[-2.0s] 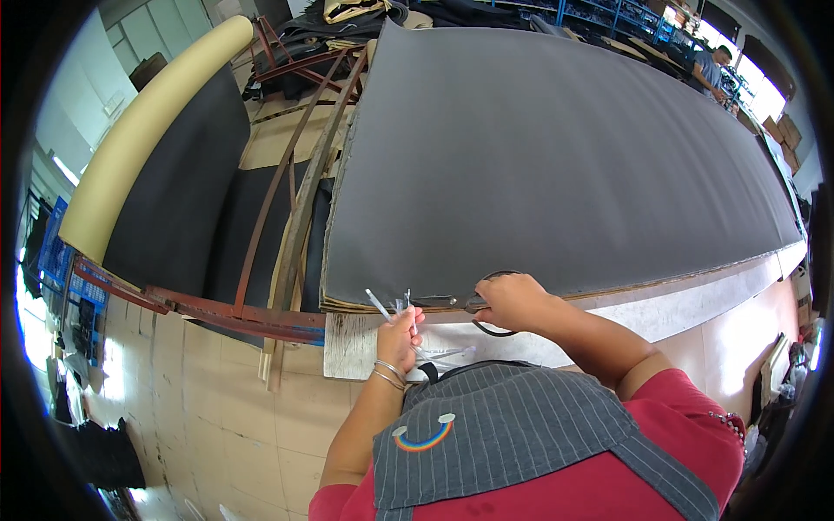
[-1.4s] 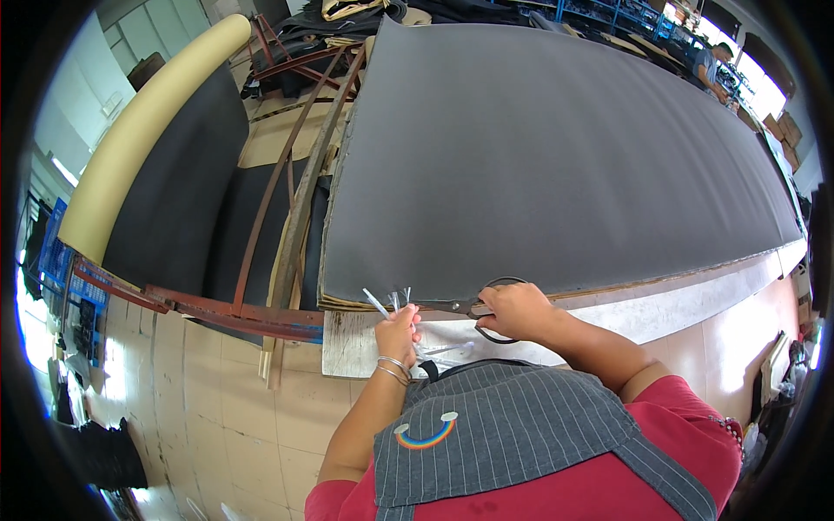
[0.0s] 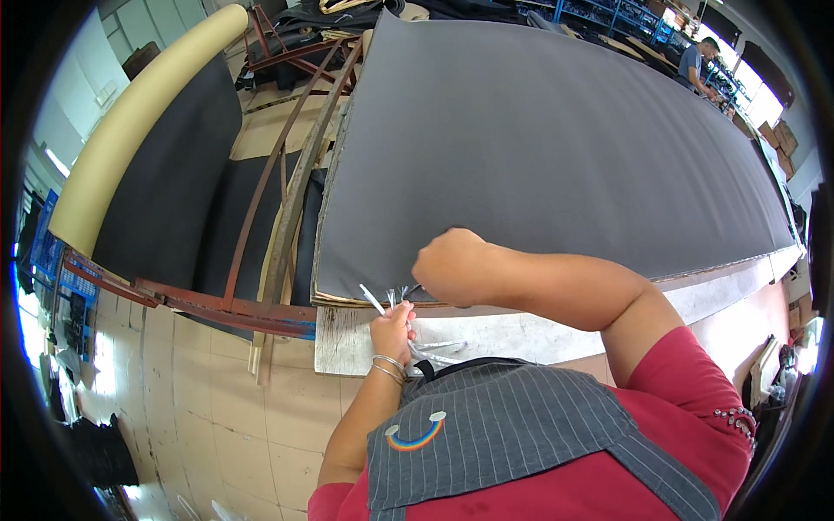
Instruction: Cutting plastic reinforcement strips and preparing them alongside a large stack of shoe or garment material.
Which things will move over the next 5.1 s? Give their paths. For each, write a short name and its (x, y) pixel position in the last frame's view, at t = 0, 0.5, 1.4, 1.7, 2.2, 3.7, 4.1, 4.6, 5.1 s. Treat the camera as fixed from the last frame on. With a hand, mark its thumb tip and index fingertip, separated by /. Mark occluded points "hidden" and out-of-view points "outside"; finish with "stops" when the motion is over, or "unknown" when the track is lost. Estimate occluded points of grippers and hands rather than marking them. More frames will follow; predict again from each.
large metal scissors: (420, 285) (466, 272) (454, 289) (447, 285) (418, 285) (432, 294) (430, 293) (418, 293) (489, 247)
bunch of white plastic strips: (390, 315) (390, 316) (389, 317) (390, 316) (247, 441) (377, 304) stops
stack of gray material sheets: (529, 162) (529, 162) (529, 162) (529, 162) (521, 153) (566, 160) (552, 157) (539, 157) (532, 159)
single white plastic strip: hidden hidden hidden hidden (383, 319) (417, 313) (417, 321) (409, 310) (410, 310)
left hand: (406, 303)/(411, 308) (405, 305)/(412, 310) (406, 306)/(411, 312) (406, 304)/(412, 310) (233, 421)/(229, 413) (399, 288)/(384, 301) (407, 295)/(380, 290) (395, 290)/(379, 290) (391, 293)/(382, 292)
right hand: (451, 287)/(453, 283) (490, 283)/(492, 271) (477, 299)/(477, 285) (472, 290)/(472, 281) (453, 281)/(447, 278) (455, 301)/(454, 294) (446, 299)/(443, 290) (444, 309)/(441, 298) (518, 264)/(513, 245)

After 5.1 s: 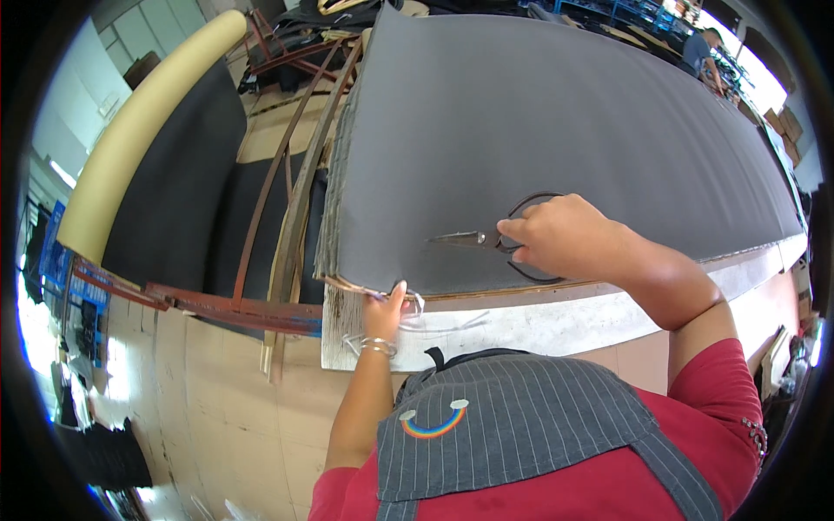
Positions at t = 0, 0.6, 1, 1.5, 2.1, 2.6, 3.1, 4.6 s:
bunch of white plastic strips: (386, 303) (380, 301) (383, 322) (388, 326) (389, 310) (384, 298) (378, 293) (394, 295)
single white plastic strip: (417, 303) (397, 299) (383, 289) (400, 256) (418, 298) (399, 289) stops
left hand: (398, 287)/(389, 286) (391, 295)/(393, 300) (392, 321)/(391, 323) (400, 322)/(401, 321) (404, 309)/(411, 298) (400, 298)/(405, 294) (392, 297)/(389, 293) (401, 298)/(398, 294)
right hand: (522, 256)/(517, 237) (423, 294)/(410, 288) (390, 272)/(398, 274) (391, 273)/(397, 284) (431, 286)/(421, 276) (406, 288)/(409, 290) (402, 289)/(405, 289) (408, 295)/(404, 285)

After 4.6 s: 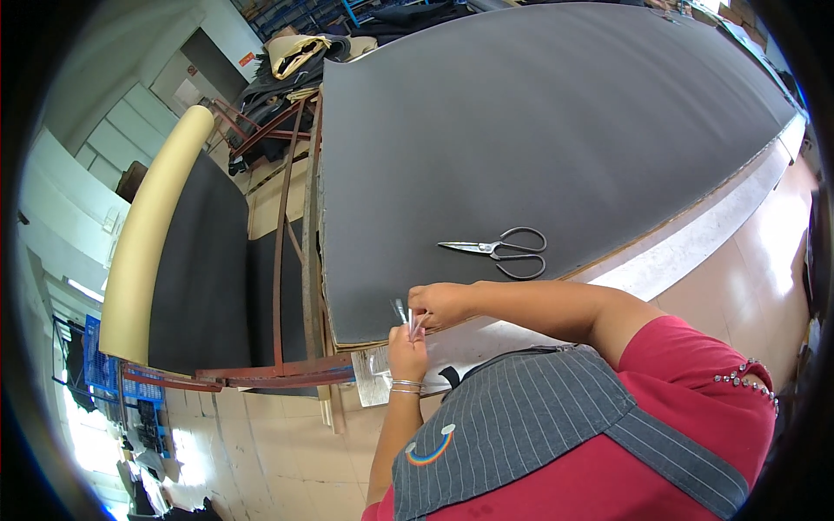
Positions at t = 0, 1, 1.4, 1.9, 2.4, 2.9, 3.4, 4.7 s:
large metal scissors: (493, 249) (493, 249) (493, 249) (490, 247) (509, 268) (690, 259) (768, 315) (760, 202)
bunch of white plastic strips: (409, 327) (400, 333) (402, 343) (395, 354) (451, 328) (611, 303) (721, 306) (717, 198)
left hand: (416, 329)/(413, 325) (406, 326)/(401, 327) (414, 338)/(405, 343) (408, 353)/(414, 331) (465, 319)/(483, 316) (627, 306)/(630, 314) (731, 316)/(730, 314) (715, 182)/(715, 188)
right hand: (419, 324)/(415, 316) (417, 319)/(407, 320) (423, 320)/(415, 317) (483, 263)/(484, 245) (523, 293)/(531, 277) (650, 297)/(658, 286) (745, 315)/(748, 319) (764, 217)/(760, 202)

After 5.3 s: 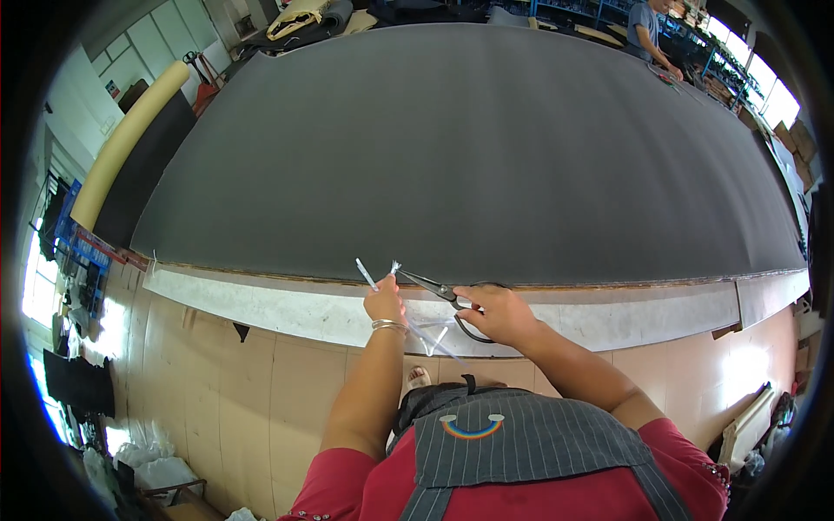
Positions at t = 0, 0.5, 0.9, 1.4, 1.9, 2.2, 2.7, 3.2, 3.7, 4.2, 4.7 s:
large metal scissors: (451, 296) (449, 300) (441, 286) (412, 267) (408, 252) (420, 244) (406, 257) (480, 209) (488, 230) stops
bunch of white plastic strips: (387, 297) (399, 293) (396, 300) (376, 308) (358, 291) (356, 287) (369, 291) (394, 291) (391, 291) (394, 328) (387, 277)
single white plastic strip: (396, 271) (423, 275) (447, 325) (451, 309) (443, 300) (446, 296) (448, 302) (446, 289) (445, 298) (404, 298) (403, 269)
left hand: (390, 273)/(390, 280) (407, 278)/(407, 285) (398, 282)/(407, 287) (384, 285)/(386, 293) (365, 261)/(363, 275) (367, 260)/(365, 271) (387, 266)/(379, 275) (407, 283)/(406, 283) (398, 274)/(401, 280) (399, 329)/(401, 333) (398, 280)/(398, 267)
right hand: (464, 315)/(461, 291) (455, 319)/(458, 298) (450, 303)/(451, 288) (437, 272)/(441, 272) (429, 245)/(427, 240) (431, 243)/(422, 238) (432, 255)/(427, 248) (495, 228)/(490, 209) (441, 276)/(412, 271) (410, 282)/(415, 279) (408, 277)/(408, 276)

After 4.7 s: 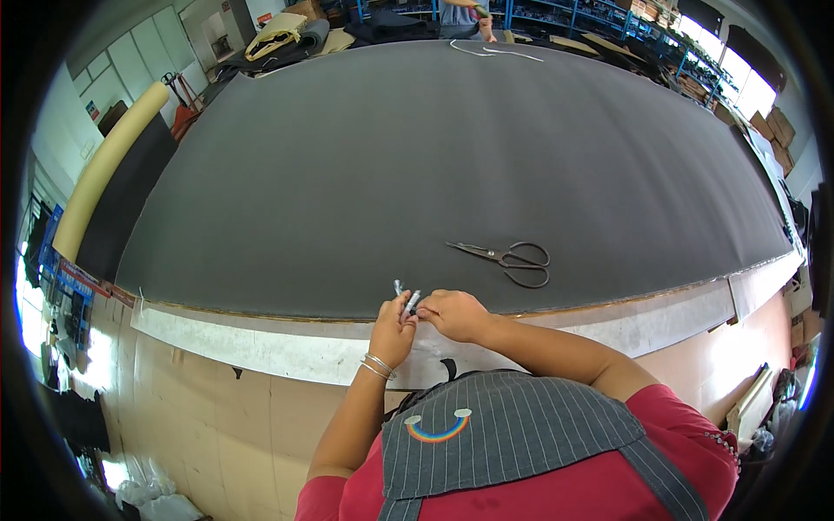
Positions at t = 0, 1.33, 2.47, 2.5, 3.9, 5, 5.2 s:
large metal scissors: (499, 257) (499, 257) (499, 257) (499, 257) (499, 257) (626, 269) (664, 281)
bunch of white plastic strips: (401, 313) (388, 310) (391, 316) (391, 317) (399, 333) (495, 322) (547, 328)
single white plastic strip: (413, 302) (402, 299) (393, 306) (393, 305) (398, 317) hidden hidden
left hand: (413, 315)/(411, 301) (394, 308)/(387, 308) (402, 315)/(398, 313) (402, 315)/(398, 313) (403, 334)/(398, 333) (520, 321)/(519, 322) (571, 327)/(566, 336)
right hand: (425, 313)/(423, 311) (403, 299)/(402, 296) (395, 298)/(395, 296) (395, 299)/(396, 297) (411, 311)/(407, 301) (559, 322)/(570, 301) (608, 322)/(617, 312)

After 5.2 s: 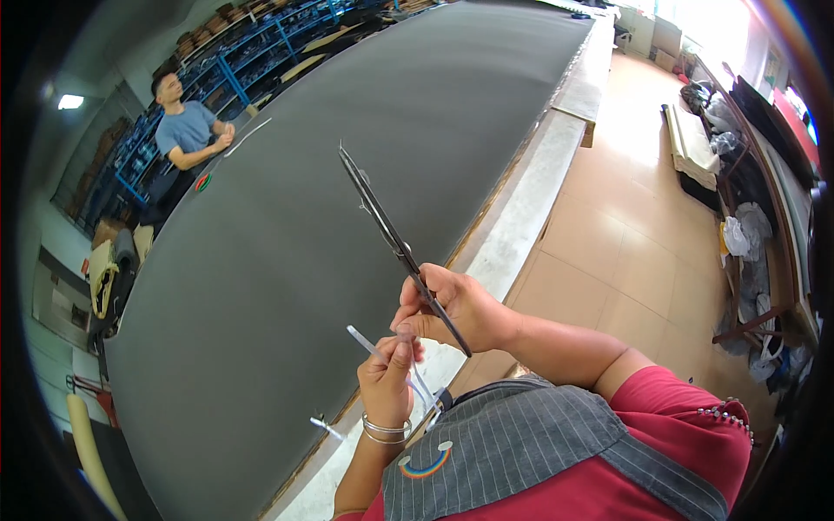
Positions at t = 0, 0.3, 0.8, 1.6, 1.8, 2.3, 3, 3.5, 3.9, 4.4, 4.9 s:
large metal scissors: (405, 254) (533, 182) (659, 168) (656, 110) (630, 96) (588, 81) (566, 94) (562, 102) (549, 85) (542, 92) (543, 91)
bunch of white plastic strips: (387, 361) (468, 282) (588, 210) (623, 138) (606, 129) (592, 133) (537, 146) (539, 145) (541, 145) (548, 198) (551, 248)
single white plastic strip: hidden (520, 298) (621, 233) (636, 137) (617, 135) (573, 133) (520, 133) (524, 129) (533, 118) (542, 123) (543, 118)
left hand: (403, 342)/(412, 347) (493, 275)/(491, 268) (603, 204)/(602, 205) (630, 132)/(627, 137) (619, 128)/(613, 134) (587, 114)/(590, 119) (525, 135)/(529, 137) (529, 133)/(534, 135) (531, 135)/(536, 137) (533, 201)/(526, 205) (552, 246)/(541, 250)
right hand: (406, 326)/(414, 303) (507, 249)/(511, 232) (627, 206)/(634, 194) (641, 130)/(647, 128) (619, 120)/(623, 118) (593, 107)/(591, 102) (574, 107)/(563, 103) (571, 111)/(560, 109) (555, 92)/(551, 91) (541, 96)/(538, 98) (544, 98)/(542, 100)

